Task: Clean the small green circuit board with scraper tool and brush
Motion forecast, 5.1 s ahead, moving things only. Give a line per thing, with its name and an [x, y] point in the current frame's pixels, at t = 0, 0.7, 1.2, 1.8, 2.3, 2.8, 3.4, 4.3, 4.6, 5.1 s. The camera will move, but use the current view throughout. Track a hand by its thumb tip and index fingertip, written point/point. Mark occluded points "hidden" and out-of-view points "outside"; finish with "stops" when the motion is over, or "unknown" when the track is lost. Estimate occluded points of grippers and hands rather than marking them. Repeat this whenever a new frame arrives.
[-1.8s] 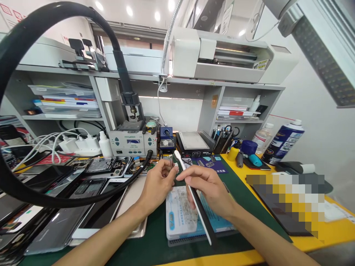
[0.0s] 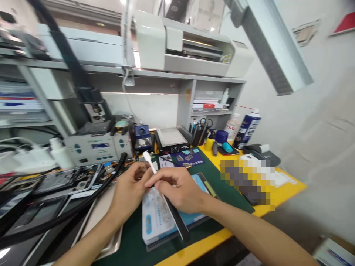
white and black toothbrush: [165, 194] [176, 185] [188, 171] [181, 182] [175, 183] [176, 185] [177, 185] [173, 188] [171, 187] [173, 192]
left hand: [156, 170]/[153, 171] [155, 168]/[151, 172] [161, 169]/[157, 168] [159, 168]/[158, 172] [158, 168]/[158, 172] [158, 169]/[158, 175] [158, 169]/[157, 177] stops
right hand: [158, 185]/[145, 192] [167, 173]/[152, 163] [176, 160]/[167, 159] [166, 168]/[158, 168] [164, 168]/[155, 169] [164, 169]/[157, 170] [165, 167]/[160, 170] [164, 169]/[159, 171] [163, 169]/[158, 172] [162, 174]/[158, 175]

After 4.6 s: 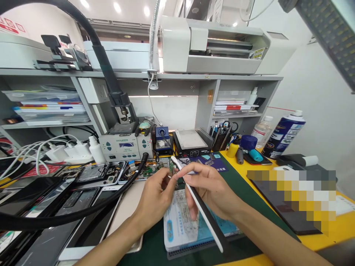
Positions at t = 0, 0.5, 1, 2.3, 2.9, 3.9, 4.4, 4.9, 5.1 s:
white and black toothbrush: [195, 197] [197, 203] [191, 204] [195, 199] [198, 199] [199, 197] [206, 194] [202, 192] [204, 195]
small green circuit board: [171, 171] [171, 169] [170, 169] [175, 175] [180, 175] stops
left hand: [178, 175]/[176, 183] [177, 175]/[174, 183] [177, 177]/[172, 186] [176, 173]/[180, 170] [178, 175]/[182, 178] [179, 176]/[182, 181] stops
right hand: [185, 176]/[180, 178] [185, 181]/[180, 181] [181, 184]/[173, 183] [181, 181]/[173, 182] [186, 176]/[177, 177] [186, 171]/[179, 173] stops

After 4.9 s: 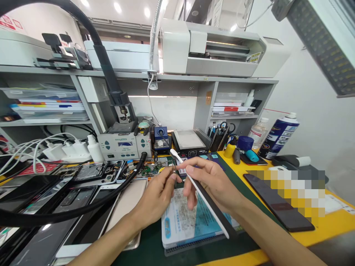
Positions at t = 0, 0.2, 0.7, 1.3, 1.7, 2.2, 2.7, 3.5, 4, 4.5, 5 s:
white and black toothbrush: [200, 189] [202, 192] [202, 189] [198, 188] [211, 188] [201, 187] [204, 188] [197, 194] [196, 192] [200, 190] [201, 188]
right hand: [188, 167]/[178, 169] [186, 168]/[178, 171] [188, 167]/[179, 171] [188, 166]/[179, 169] [191, 167]/[183, 171] [189, 166]/[181, 170] [189, 168]/[181, 172] [184, 175]/[177, 178] [186, 173]/[179, 177] [187, 172]/[181, 176] [187, 171]/[180, 174]

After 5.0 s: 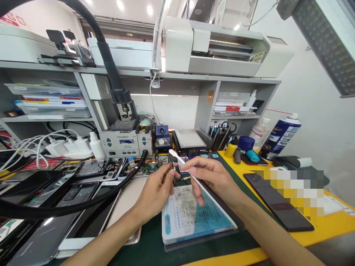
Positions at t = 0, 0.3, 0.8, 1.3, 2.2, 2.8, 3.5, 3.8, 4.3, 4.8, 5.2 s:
white and black toothbrush: [201, 185] [199, 183] [198, 186] [199, 185] [201, 187] [200, 187] [198, 189] [198, 190] [215, 163] [214, 171] [206, 166]
small green circuit board: [180, 175] [180, 175] [179, 175] [179, 173] [180, 174] [179, 174] [178, 173] [177, 171] [174, 161] [178, 191] [180, 184]
metal tweezers: [171, 166] [171, 166] [171, 167] [172, 167] [172, 167] [171, 168] [172, 168] [172, 167] [168, 164] [168, 189] [172, 185]
left hand: [176, 169]/[178, 175] [175, 169]/[177, 175] [176, 169]/[178, 176] [176, 170]/[177, 178] [176, 170]/[177, 179] [176, 170]/[177, 179] [176, 170]/[175, 182] [177, 171]/[176, 181] [178, 170]/[175, 174] [174, 192]/[173, 197] [172, 187]/[172, 190]
right hand: [187, 168]/[180, 172] [189, 166]/[180, 169] [187, 168]/[179, 172] [189, 168]/[181, 172] [187, 169]/[180, 172] [188, 169]/[181, 172] [187, 172]/[180, 175] [187, 172]/[180, 176] [211, 153]/[199, 142] [208, 173]/[212, 176] [203, 171]/[206, 170]

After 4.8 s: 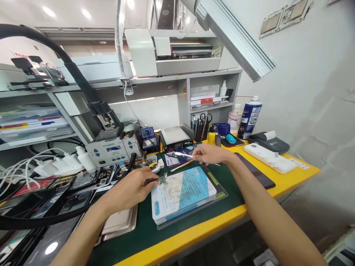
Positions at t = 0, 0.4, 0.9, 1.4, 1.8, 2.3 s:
white and black toothbrush: [194, 157] [190, 155] [189, 156] [190, 158] [193, 166] [186, 171]
small green circuit board: [163, 180] [165, 174] [173, 169] [176, 179] [172, 188] [177, 186]
metal tweezers: [155, 180] [158, 176] [166, 170] [167, 178] [164, 184] [167, 185]
left hand: [159, 181]/[161, 186] [157, 177]/[159, 181] [164, 172]/[165, 176] [163, 177]/[166, 180] [158, 182]/[163, 184] [162, 185]/[166, 186]
right hand: [190, 160]/[194, 162] [187, 160]/[190, 159] [187, 159]/[191, 158] [192, 160]/[194, 164] [196, 167]/[195, 170] [188, 175]/[187, 175]

